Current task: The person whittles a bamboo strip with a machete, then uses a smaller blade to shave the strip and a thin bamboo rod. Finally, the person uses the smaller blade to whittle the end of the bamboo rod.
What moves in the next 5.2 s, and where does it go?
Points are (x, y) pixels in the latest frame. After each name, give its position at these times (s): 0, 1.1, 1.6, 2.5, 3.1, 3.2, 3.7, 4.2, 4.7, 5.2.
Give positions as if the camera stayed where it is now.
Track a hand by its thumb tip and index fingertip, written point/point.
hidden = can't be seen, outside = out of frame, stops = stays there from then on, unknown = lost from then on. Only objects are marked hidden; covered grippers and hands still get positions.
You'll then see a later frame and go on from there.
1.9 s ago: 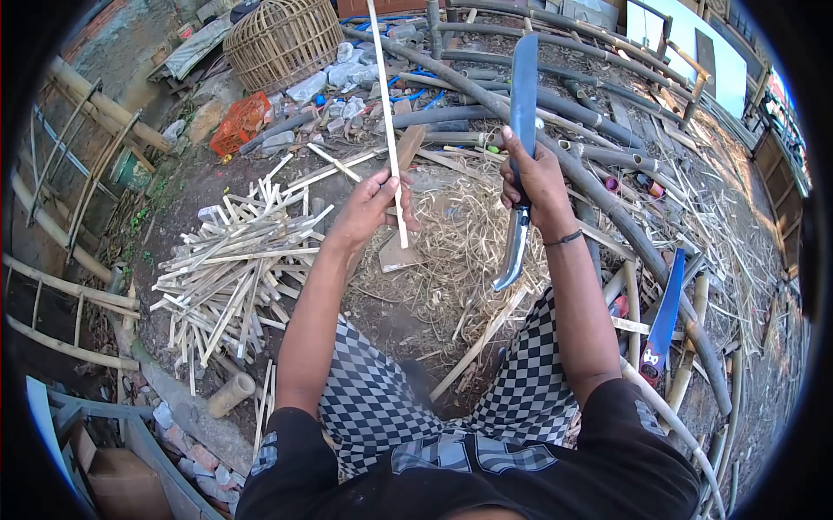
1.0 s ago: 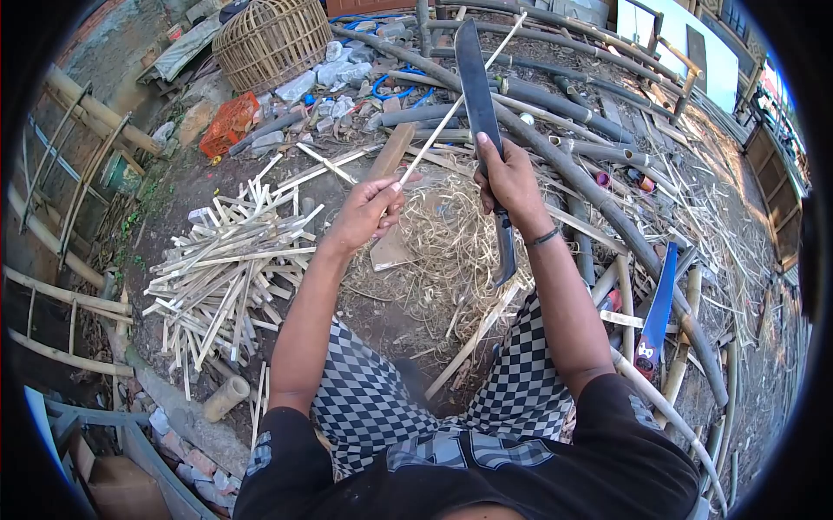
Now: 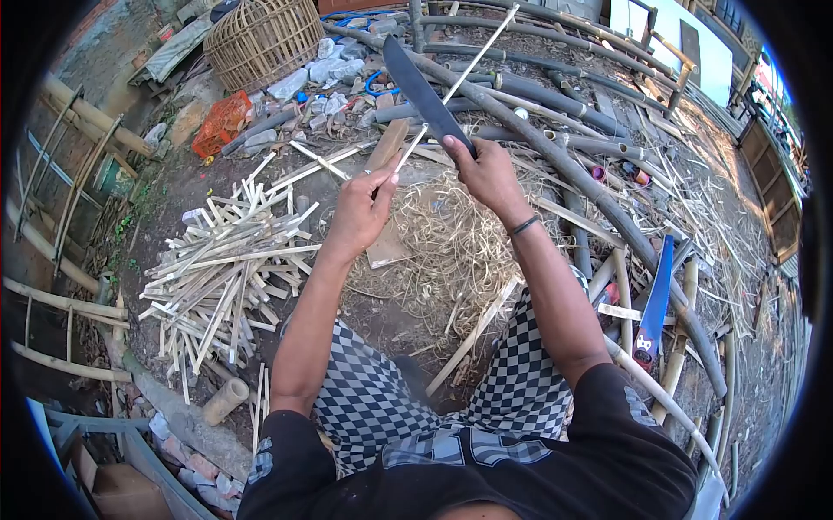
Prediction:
machete: (446, 130) (408, 157) (435, 144) (426, 142) (398, 161) (401, 161) (406, 158) (383, 168) (452, 143) (443, 143)
long thin bamboo strip: (450, 94) (452, 96) (461, 103) (456, 95) (461, 102) (455, 105) (434, 106) (410, 92) (350, 99) (400, 101)
left hand: (397, 172)/(396, 161) (401, 172)/(399, 192) (390, 170)/(403, 179) (386, 167)/(382, 177) (383, 162)/(384, 181) (381, 163)/(387, 185) (389, 165)/(403, 170) (382, 166)/(388, 163) (349, 163)/(363, 171) (373, 169)/(394, 175)
right hand: (447, 136)/(460, 154) (412, 163)/(422, 181) (430, 146)/(424, 144) (426, 147)/(426, 163) (393, 174)/(408, 184) (392, 175)/(412, 186) (400, 161)/(405, 180) (385, 185)/(388, 191) (423, 156)/(442, 166) (418, 159)/(435, 167)

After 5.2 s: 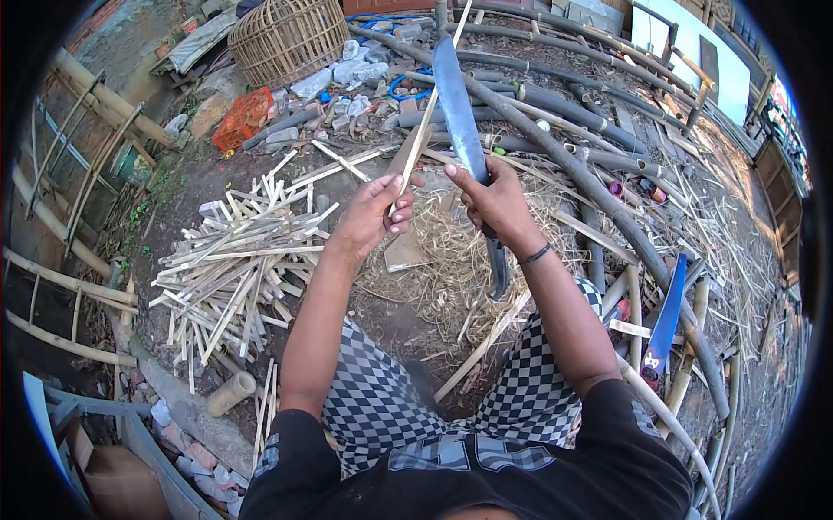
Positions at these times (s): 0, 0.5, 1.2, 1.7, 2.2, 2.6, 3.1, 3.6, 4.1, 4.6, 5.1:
machete: (470, 152) (485, 141) (418, 158) (416, 161) (422, 164) (422, 161) (415, 169) (398, 186) (459, 151) (434, 177) (414, 195)
long thin bamboo strip: (429, 108) (494, 136) (471, 114) (481, 117) (486, 125) (484, 107) (477, 108) (466, 110) (442, 112) (448, 130) (357, 122)
left hand: (400, 174)/(421, 181) (408, 175)/(422, 181) (398, 169)/(413, 167) (388, 161)/(422, 174) (400, 163)/(423, 184) (386, 161)/(418, 173) (384, 168)/(419, 171) (398, 171)/(419, 169) (372, 164)/(409, 169) (388, 146)/(420, 144) (377, 162)/(388, 156)
right hand: (446, 167)/(460, 176) (479, 144)/(477, 169) (434, 167)/(437, 188) (429, 173)/(431, 188) (432, 175)/(432, 183) (430, 172)/(428, 172) (423, 179)/(428, 180) (409, 200)/(412, 199) (428, 167)/(441, 177) (424, 203)/(439, 203) (398, 230)/(421, 220)

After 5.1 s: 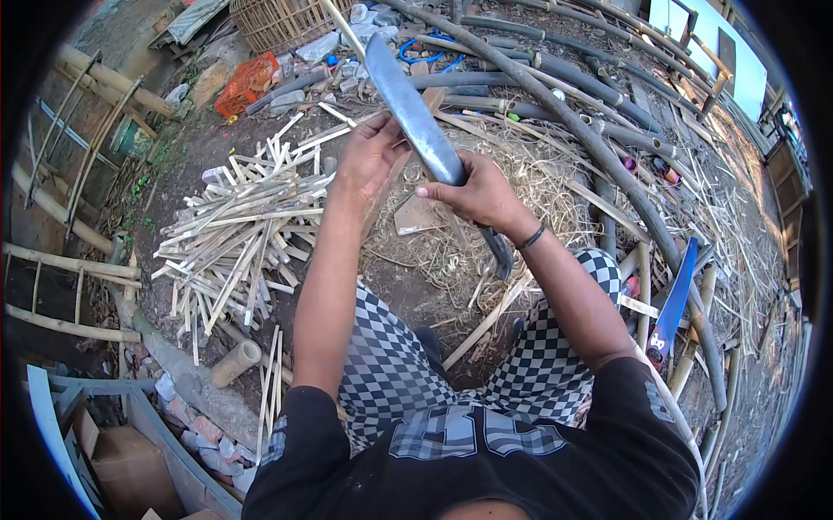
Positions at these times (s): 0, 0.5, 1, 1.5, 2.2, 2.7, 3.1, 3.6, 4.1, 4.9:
machete: (436, 152) (456, 236) (409, 214) (421, 218) (414, 218) (424, 223) (427, 227) (427, 232) (420, 221) (407, 216)
long thin bamboo strip: (375, 75) (368, 141) (357, 171) (357, 172) (338, 187) (346, 183) (346, 181) (342, 182) (350, 172) (331, 187)
left hand: (396, 117)/(407, 111) (396, 168)/(390, 164) (393, 194)/(386, 193) (393, 190)/(386, 188) (392, 202)/(386, 197) (394, 198)/(389, 192) (394, 197)/(391, 192) (400, 196)/(392, 198) (405, 193)/(398, 196) (389, 195)/(381, 199)
right hand: (419, 188)/(441, 179) (453, 221)/(450, 216) (412, 227)/(415, 213) (424, 231)/(425, 217) (420, 238)/(420, 219) (429, 241)/(430, 222) (432, 244)/(432, 225) (434, 247)/(435, 234) (426, 239)/(429, 227) (417, 235)/(413, 216)

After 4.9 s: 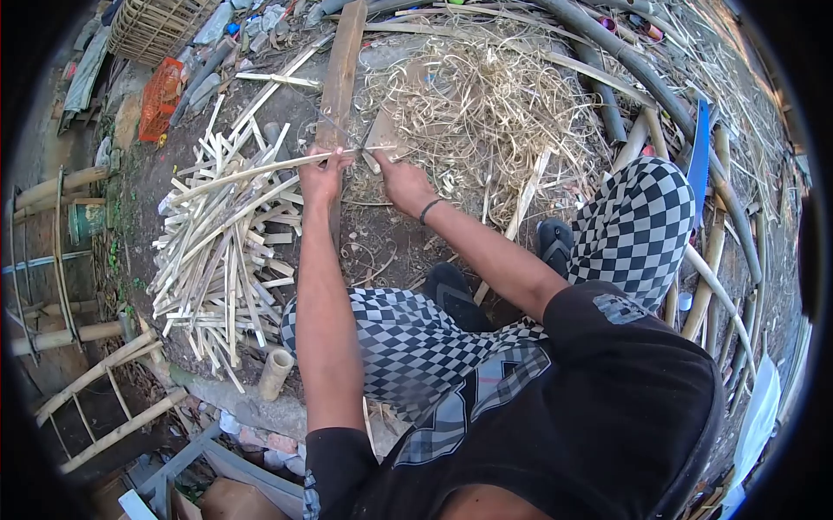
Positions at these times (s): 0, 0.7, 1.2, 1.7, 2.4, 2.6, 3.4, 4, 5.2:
machete: (371, 156) (393, 157) (395, 159) (393, 155) (396, 153) (401, 157) (488, 7) (544, 21) (590, 23)
long thin bamboo strip: (271, 166) (277, 160) (278, 163) (280, 153) (279, 156) (279, 157) (251, 102) (240, 106) (312, 74)
left hand: (339, 143)/(333, 151) (346, 142)/(338, 147) (350, 144)/(341, 149) (352, 139)/(344, 144) (348, 138)/(337, 146) (345, 139)/(335, 149) (240, 91)/(251, 88) (225, 87)/(231, 86) (331, 118)/(331, 114)
right hand: (391, 173)/(378, 153) (413, 178)/(404, 158) (400, 170)/(400, 155) (407, 173)/(403, 156) (410, 164)/(403, 148) (413, 176)/(407, 158) outside/(473, 10) (541, 33)/(531, 48) (545, 32)/(562, 46)

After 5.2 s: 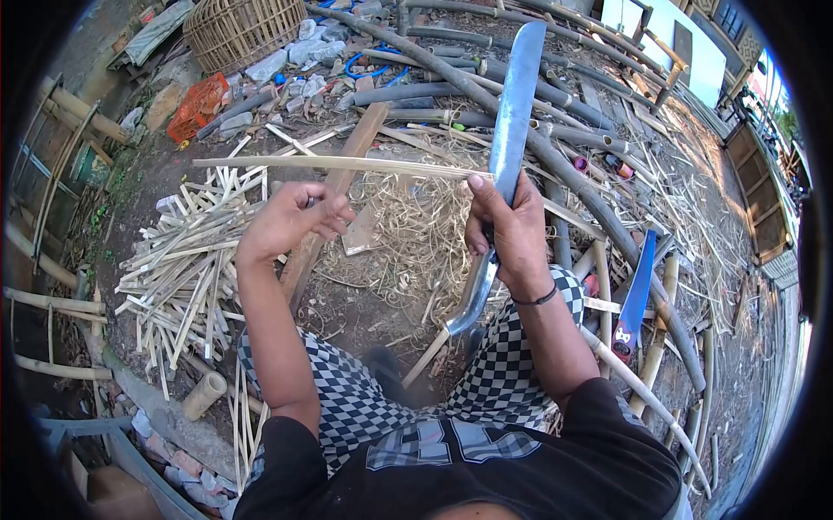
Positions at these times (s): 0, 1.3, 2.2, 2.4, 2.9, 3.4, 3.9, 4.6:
machete: (505, 166) (420, 175) (327, 184) (313, 177) (313, 184) (327, 189) (364, 233) (378, 243)
long thin bamboo strip: (345, 164) (327, 191) (314, 201) (307, 199) (299, 200) (303, 199) (292, 198) (292, 203)
left hand: (343, 193)/(343, 191) (303, 153)/(299, 140) (297, 159)/(291, 158) (287, 156)/(282, 157) (277, 159)/(270, 162) (285, 153)/(277, 156) (259, 150)/(258, 146) (249, 157)/(258, 152)
right hand: (472, 172)/(487, 181) (414, 194)/(413, 201) (330, 201)/(338, 194) (317, 194)/(325, 185) (316, 194)/(324, 183) (332, 209)/(342, 204) (363, 249)/(372, 246) (376, 250)/(384, 258)

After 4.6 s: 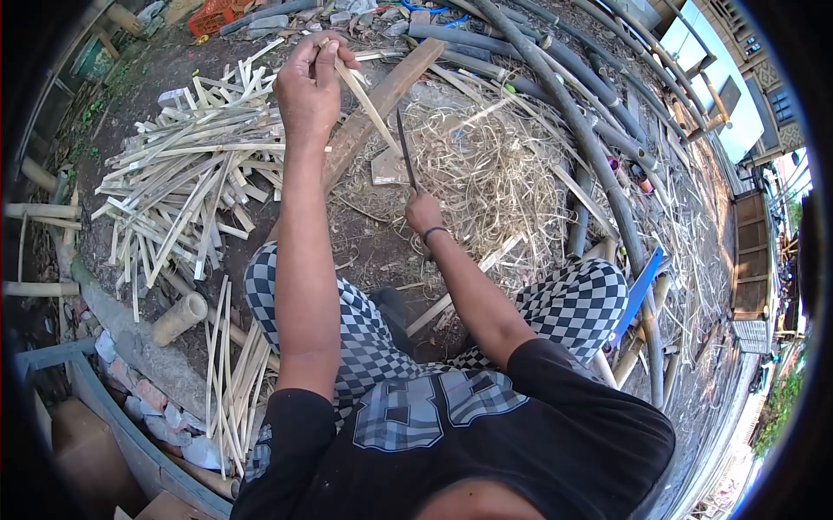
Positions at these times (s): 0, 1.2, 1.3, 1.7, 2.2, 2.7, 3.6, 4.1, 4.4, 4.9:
machete: (413, 179) (415, 107) (416, 94) (420, 91) (409, 109) (404, 105) (402, 105) (405, 108) (421, 166) (402, 159)
long thin bamboo strip: (370, 108) (382, 111) (385, 112) (399, 115) (390, 118) (387, 111) (381, 109) (384, 110) (378, 102) (373, 102)
left hand: (334, 40)/(346, 37) (351, 53)/(348, 35) (356, 57)/(358, 41) (377, 62)/(385, 46) (374, 55)/(374, 42) (368, 50)/(364, 37) (356, 45)/(348, 34) (367, 45)/(359, 30) (358, 46)/(352, 32) (370, 49)/(365, 31)
right hand: (410, 186)/(414, 196) (423, 124)/(418, 154) (424, 112)/(419, 135) (427, 103)/(429, 105) (416, 118)/(420, 121) (407, 120)/(411, 117) (406, 114)/(410, 117) (407, 122)/(411, 121) (422, 171)/(428, 174) (407, 163)/(411, 164)

